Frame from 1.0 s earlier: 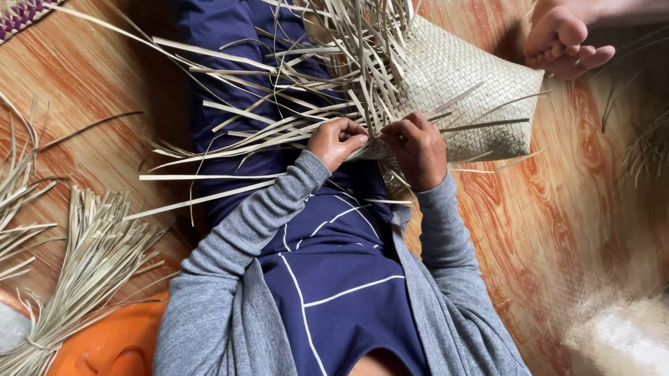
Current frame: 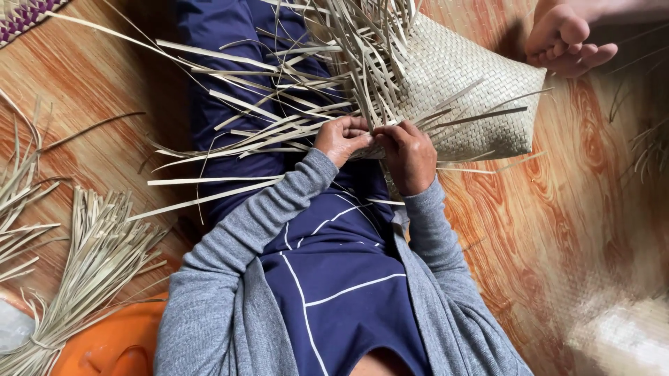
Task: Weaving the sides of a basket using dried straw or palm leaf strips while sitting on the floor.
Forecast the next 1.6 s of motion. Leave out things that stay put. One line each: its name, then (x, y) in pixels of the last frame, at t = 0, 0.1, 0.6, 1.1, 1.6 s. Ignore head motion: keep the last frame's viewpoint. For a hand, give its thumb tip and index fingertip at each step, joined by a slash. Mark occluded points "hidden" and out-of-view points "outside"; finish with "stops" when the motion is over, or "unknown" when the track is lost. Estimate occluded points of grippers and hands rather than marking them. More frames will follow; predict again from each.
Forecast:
right hand: (376, 136)/(378, 134) (376, 139)/(379, 136) (369, 141)/(377, 131) (370, 136)/(380, 131) (365, 114)/(366, 112)

